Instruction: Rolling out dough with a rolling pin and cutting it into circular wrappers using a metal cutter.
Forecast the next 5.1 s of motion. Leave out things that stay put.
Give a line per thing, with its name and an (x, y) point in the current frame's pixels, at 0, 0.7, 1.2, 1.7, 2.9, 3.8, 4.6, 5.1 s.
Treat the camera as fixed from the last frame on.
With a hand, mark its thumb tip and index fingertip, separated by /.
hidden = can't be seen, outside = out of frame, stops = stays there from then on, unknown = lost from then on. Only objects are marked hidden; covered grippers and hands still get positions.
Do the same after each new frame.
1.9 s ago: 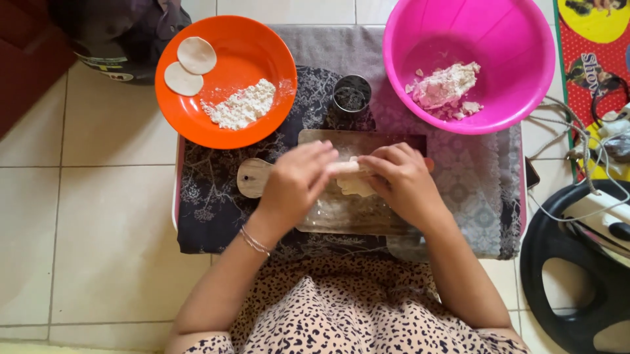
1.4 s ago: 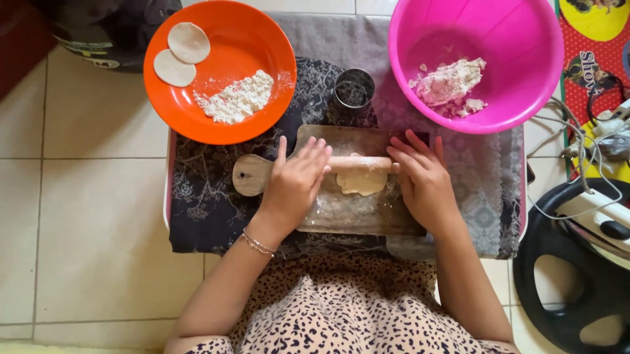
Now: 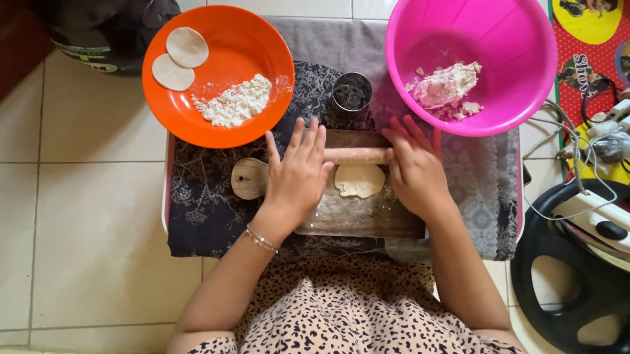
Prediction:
wooden rolling pin: (362, 155) (369, 150) (380, 150) (367, 171) (366, 172) (370, 194) (370, 199) (366, 187)
left hand: (332, 162)/(323, 127) (378, 208)/(370, 174) (378, 196)/(368, 175) (341, 193)/(336, 154) (343, 196)/(332, 154) (340, 234)/(329, 191) (343, 241)/(328, 197) (351, 216)/(329, 170)
right hand: (388, 152)/(383, 129) (380, 164)/(378, 140) (391, 167)/(394, 145) (384, 178)/(381, 148) (387, 176)/(385, 147) (390, 219)/(395, 183) (387, 230)/(395, 192) (378, 206)/(393, 167)

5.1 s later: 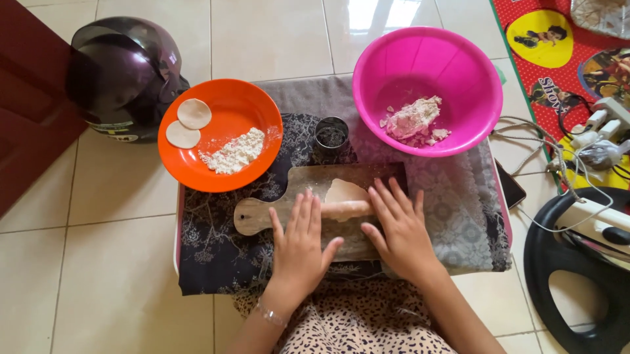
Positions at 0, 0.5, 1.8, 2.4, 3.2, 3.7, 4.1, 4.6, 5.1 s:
wooden rolling pin: (349, 208) (350, 211) (343, 187) (346, 203) (362, 233) (390, 192) (382, 187) stops
left hand: (340, 237)/(315, 196) (344, 245)/(316, 200) (326, 193)/(310, 158) (328, 232)/(317, 193) (334, 204)/(346, 192) (367, 221)/(349, 209) (358, 222)/(353, 209) (348, 200)/(349, 202) (349, 213)/(342, 206)
right hand: (363, 225)/(372, 188) (362, 234)/(374, 193) (362, 186)/(364, 154) (371, 217)/(363, 190) (373, 239)/(366, 228) (404, 217)/(411, 197) (396, 211)/(402, 190) stops

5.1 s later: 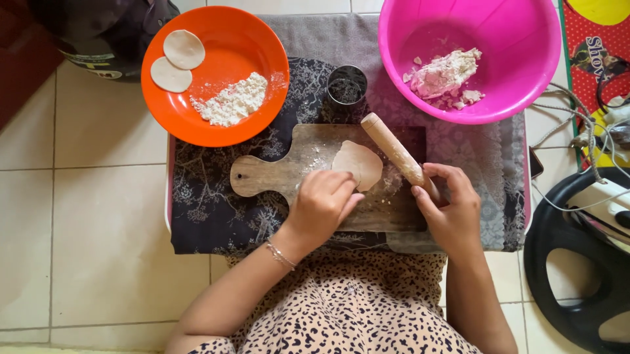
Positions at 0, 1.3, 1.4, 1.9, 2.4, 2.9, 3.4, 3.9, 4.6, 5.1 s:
wooden rolling pin: (403, 161) (389, 176) (389, 176) (398, 170) (413, 172) (402, 172) (367, 173) (362, 177) (363, 173) (362, 184)
left hand: (364, 191)/(356, 182) (375, 211)/(368, 179) (376, 216)/(364, 181) (375, 220)/(358, 180) (377, 217)/(359, 174) (370, 237)/(364, 181) (337, 197)/(321, 157) (333, 205)/(322, 169) (342, 203)/(323, 161) (343, 211)/(322, 173)
right hand: (413, 189)/(425, 168) (408, 193)/(396, 175) (407, 194)/(396, 175) (412, 193)/(410, 170) (424, 196)/(425, 175) (416, 196)/(416, 175) (378, 185)/(365, 163) (385, 183)/(381, 152) (384, 169)/(390, 135) (387, 188)/(388, 154)

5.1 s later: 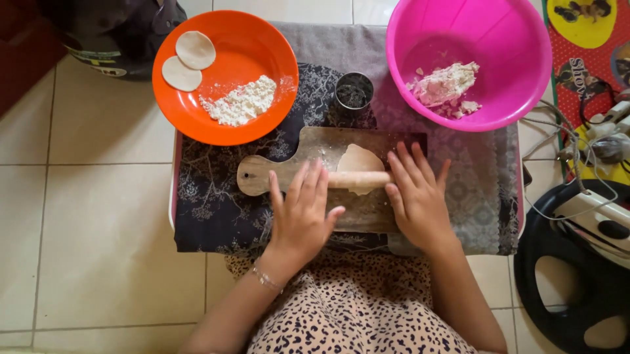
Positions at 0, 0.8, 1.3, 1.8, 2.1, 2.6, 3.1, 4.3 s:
wooden rolling pin: (364, 180) (366, 178) (363, 157) (365, 184) (365, 178) (365, 153) (399, 148) (418, 148)
left hand: (346, 206)/(326, 169) (344, 212)/(326, 165) (340, 171)/(322, 126) (339, 229)/(326, 180) (338, 214)/(324, 165) (330, 158)/(327, 115) (347, 161)/(349, 151) (363, 195)/(366, 142)
right hand: (388, 185)/(389, 153) (389, 182)/(393, 149) (382, 149)/(391, 116) (386, 201)/(398, 163) (381, 188)/(394, 149) (373, 167)/(373, 139) (414, 167)/(413, 143) (373, 174)/(368, 166)

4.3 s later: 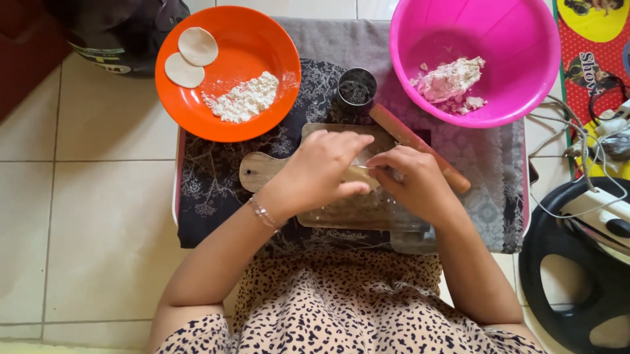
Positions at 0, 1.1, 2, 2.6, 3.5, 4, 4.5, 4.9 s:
flattened piece of dough: (358, 173) (362, 169) (365, 176) (368, 169) (371, 165) (368, 166) (366, 164) (364, 162)
left hand: (365, 193)/(369, 140) (347, 171)/(349, 148) (359, 181)/(358, 171) (357, 182)/(349, 176) (361, 177)/(361, 151) (363, 175)/(358, 141) (356, 179)/(353, 166) (353, 192)/(356, 177)
right hand: (375, 172)/(371, 164) (376, 169)/(377, 158) (366, 184)/(360, 155) (369, 177)/(364, 155) (377, 187)/(386, 152) (369, 194)/(378, 170) (359, 190)/(368, 181) (366, 183)/(370, 178)

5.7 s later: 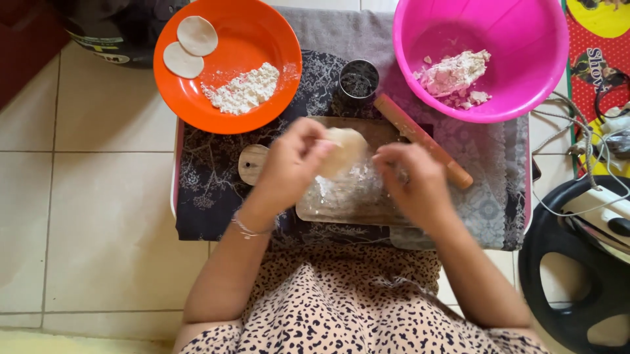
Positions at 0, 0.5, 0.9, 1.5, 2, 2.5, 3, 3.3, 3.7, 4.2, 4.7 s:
wooden rolling pin: (423, 142) (423, 142) (423, 142) (423, 142) (423, 142) (421, 136) (378, 156) (384, 155) (399, 147) (393, 154) (422, 149)
flattened piece of dough: (341, 152) (311, 149) (310, 150) (328, 140) (354, 173) (354, 171) (353, 171) (353, 171) (351, 170) (356, 170) (356, 170)
left hand: (330, 144)/(327, 139) (302, 141)/(299, 135) (302, 143)/(300, 135) (314, 126)/(319, 122) (351, 157)/(352, 153) (359, 151)/(355, 130) (326, 171)/(334, 143) (337, 179)/(338, 153) (366, 197)/(351, 161) (366, 176)/(362, 169) (357, 152)/(355, 155)
right hand: (380, 164)/(376, 155) (389, 153)/(388, 150) (361, 188)/(364, 164) (356, 194)/(352, 174) (390, 172)/(377, 154) (426, 159)/(434, 134) (380, 164)/(377, 143) (390, 166)/(389, 146) (411, 160)/(403, 138) (399, 185)/(372, 172) (420, 180)/(386, 156)

